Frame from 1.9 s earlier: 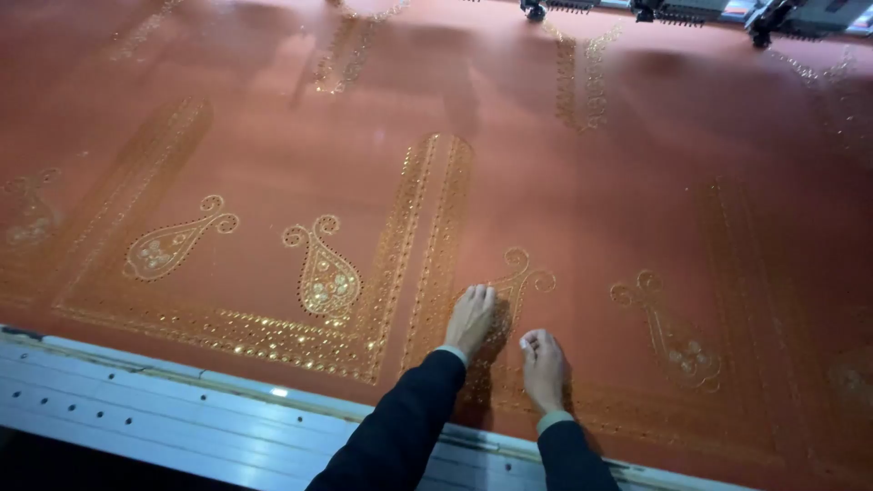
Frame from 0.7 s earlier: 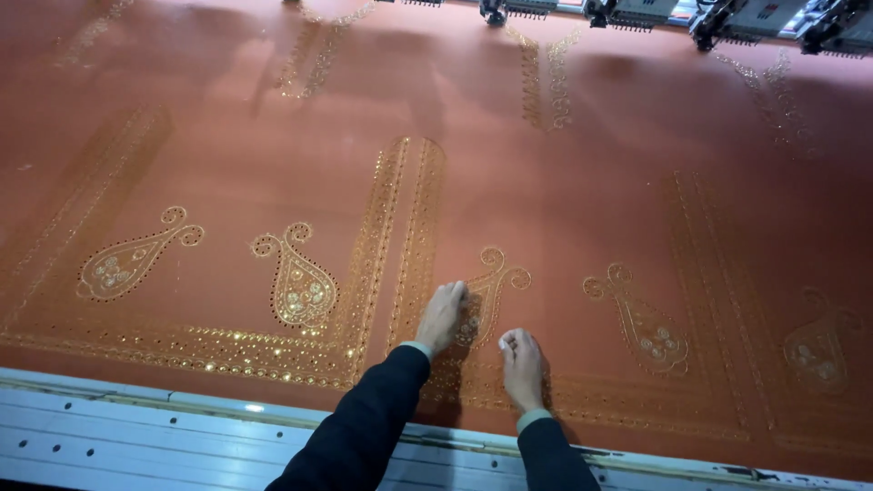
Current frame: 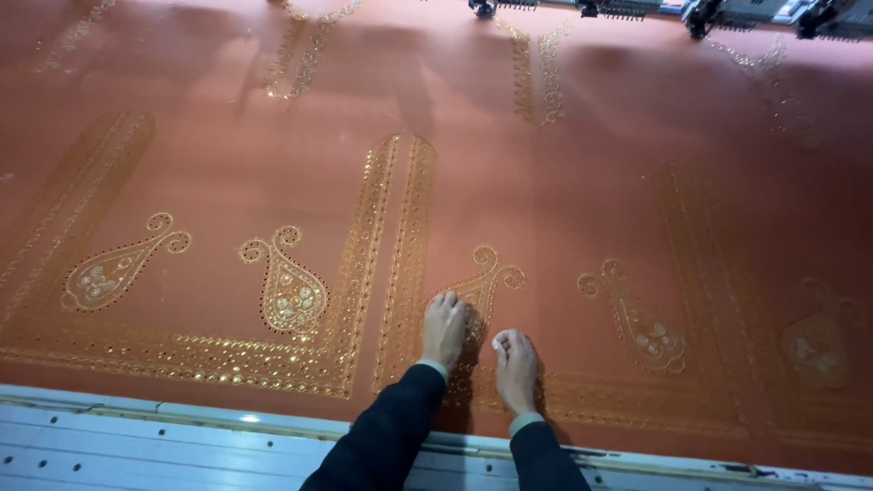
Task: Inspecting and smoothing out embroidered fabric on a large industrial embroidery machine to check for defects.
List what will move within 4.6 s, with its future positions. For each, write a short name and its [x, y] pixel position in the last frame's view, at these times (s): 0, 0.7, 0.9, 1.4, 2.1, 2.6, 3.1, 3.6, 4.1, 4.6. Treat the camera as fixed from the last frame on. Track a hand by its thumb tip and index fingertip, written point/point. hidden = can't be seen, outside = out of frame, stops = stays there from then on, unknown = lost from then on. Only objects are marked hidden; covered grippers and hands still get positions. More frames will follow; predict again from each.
small white wad of thread scraps: [499, 342] [494, 344] [496, 346] [499, 345] [503, 342] [501, 346] [500, 336] [499, 345] [494, 343] [501, 322]
left hand: [458, 314]/[463, 313] [463, 317]/[459, 311] [467, 316]/[463, 313] [475, 320]/[470, 316] [465, 319]/[463, 316] [458, 321]/[474, 311] [452, 316]/[455, 306] [457, 320]/[461, 319] [457, 329]/[467, 317] [313, 327]/[313, 325]
right hand: [499, 344]/[498, 348] [495, 346]/[494, 349] [496, 349]/[496, 352] [501, 353]/[498, 353] [504, 347]/[502, 349] [502, 353]/[500, 353] [500, 342]/[498, 344] [500, 349]/[497, 350] [495, 346]/[492, 349] [494, 326]/[497, 329]

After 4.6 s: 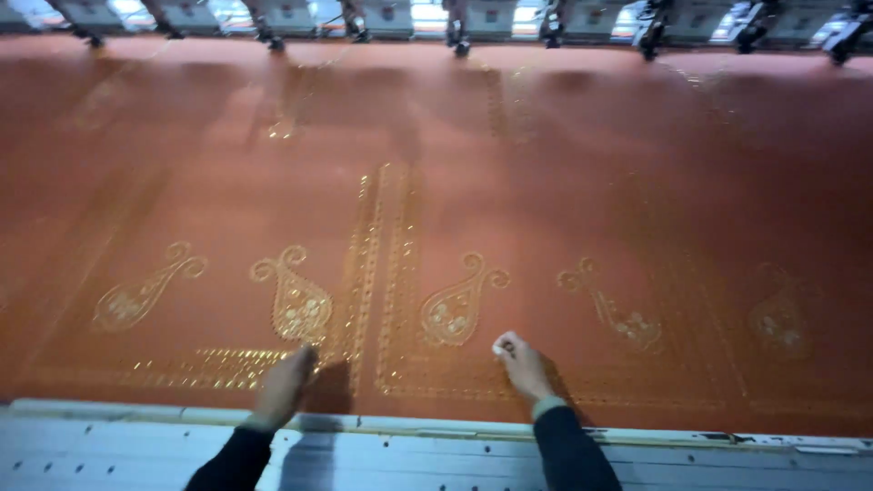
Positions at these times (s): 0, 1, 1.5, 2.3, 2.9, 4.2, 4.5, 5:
small white wad of thread scraps: [502, 344] [492, 362] [474, 375] [478, 391] [472, 391] [486, 387] [494, 389] [493, 390]
left hand: [315, 361]/[315, 359] [434, 353]/[438, 347] [424, 362]/[421, 363] [443, 426]/[433, 405] [436, 359]/[435, 358] [456, 381]/[457, 375] [435, 367]/[439, 360] [405, 342]/[403, 338]
right hand: [495, 348]/[498, 351] [488, 362]/[489, 370] [471, 376]/[473, 382] [473, 392]/[476, 399] [469, 390]/[472, 399] [482, 391]/[484, 389] [489, 393]/[491, 392] [490, 390]/[491, 399]

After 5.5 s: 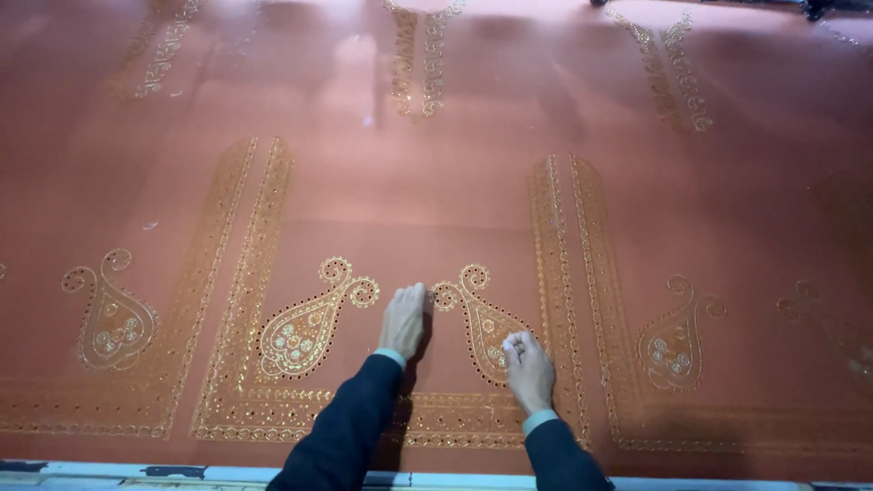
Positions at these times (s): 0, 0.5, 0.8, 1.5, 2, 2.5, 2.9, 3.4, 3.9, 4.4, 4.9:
small white wad of thread scraps: [510, 344] [501, 335] [465, 318] [466, 349] [475, 315] [495, 342] [479, 349] [439, 327] hidden hidden hidden
loose thread strand: hidden hidden hidden hidden hidden [463, 335] [456, 332] [420, 313] [450, 308] stops
left hand: [416, 309]/[421, 302] [373, 336]/[369, 336] [346, 323]/[342, 319] [439, 333]/[439, 342] [446, 306]/[450, 308] [462, 341]/[459, 339] [373, 339]/[376, 344] [356, 341]/[357, 332] [390, 333]/[387, 333] [411, 341]/[407, 336] [414, 333]/[412, 334]
right hand: [508, 343]/[509, 351] [500, 339]/[500, 339] [463, 321]/[464, 322] [464, 348]/[465, 347] [480, 313]/[477, 314] [491, 345]/[490, 345] [474, 353]/[473, 355] [431, 332]/[432, 333] [465, 315]/[468, 313] [470, 344]/[474, 345] [467, 347]/[470, 347]

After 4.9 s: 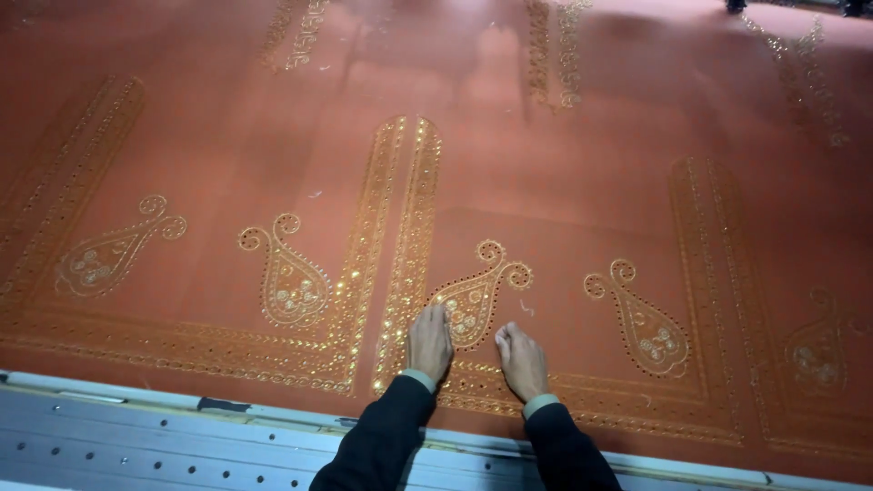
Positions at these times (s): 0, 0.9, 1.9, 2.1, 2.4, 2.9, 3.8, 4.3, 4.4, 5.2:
left hand: [446, 322]/[444, 323] [425, 327]/[422, 331] [461, 337]/[452, 341] [461, 338]/[459, 335] [449, 345]/[453, 333] [461, 337]/[461, 330] [451, 333]/[452, 332] [447, 346]/[438, 338] [447, 339]/[440, 341] [432, 301]/[430, 296]
right hand: [499, 340]/[501, 341] [495, 341]/[495, 342] [490, 343]/[490, 343] [489, 344]/[490, 344] [492, 341]/[492, 343] [494, 342]/[494, 344] [516, 315]/[525, 301] [486, 333]/[488, 336] [478, 344]/[480, 345] [467, 332]/[468, 333]

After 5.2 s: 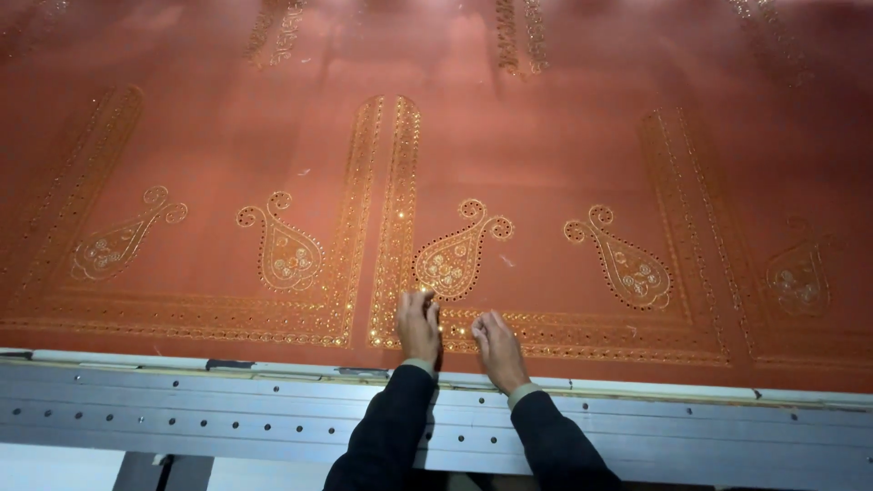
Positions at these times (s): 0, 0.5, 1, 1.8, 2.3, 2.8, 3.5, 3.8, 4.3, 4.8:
loose thread strand: [507, 261] [518, 281] [525, 270] hidden hidden hidden hidden hidden hidden hidden
left hand: [437, 303]/[434, 299] [482, 324]/[477, 318] [476, 278]/[490, 314] [489, 265]/[510, 265] [515, 278]/[511, 272] [566, 377]/[590, 363] [582, 334]/[604, 302] [513, 302]/[524, 285] [425, 277]/[425, 259] [397, 265]/[398, 265]
right hand: [473, 332]/[474, 332] [526, 290]/[529, 284] [519, 292]/[521, 298] [506, 265]/[498, 269] [524, 262]/[520, 267] [595, 418]/[615, 380] [598, 347]/[625, 313] [539, 316]/[564, 285] [456, 289]/[469, 264] [426, 310]/[438, 280]

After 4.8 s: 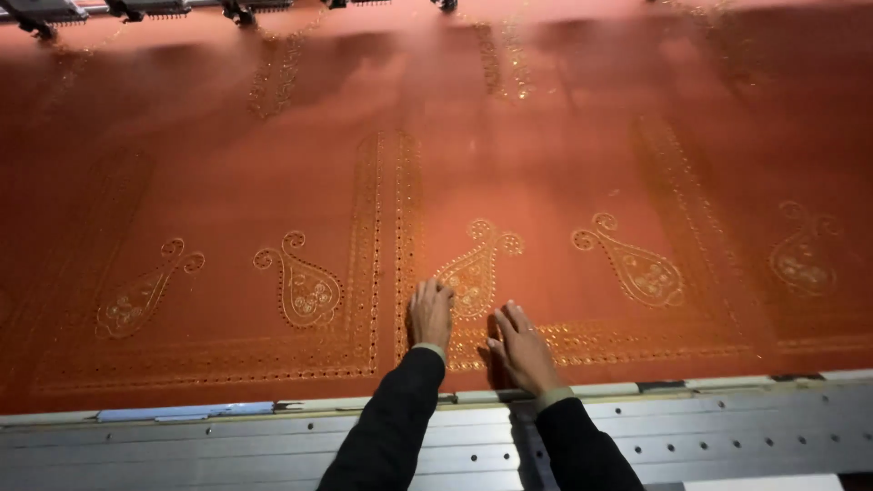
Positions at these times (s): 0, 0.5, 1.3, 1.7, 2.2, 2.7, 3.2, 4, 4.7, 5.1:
left hand: [449, 301]/[450, 301] [459, 321]/[448, 312] [502, 380]/[503, 367] [520, 382]/[525, 373] [484, 378]/[489, 378] [484, 351]/[485, 351] [492, 353]/[498, 351] [377, 315]/[374, 312] [355, 310]/[354, 306] [357, 318]/[354, 309]
right hand: [488, 342]/[494, 311] [491, 346]/[492, 321] [522, 337]/[523, 346] [547, 337]/[547, 351] [532, 324]/[536, 329] [552, 339]/[553, 332] [526, 303]/[527, 309] [473, 334]/[473, 333] [419, 299]/[427, 287] [424, 305]/[423, 305]

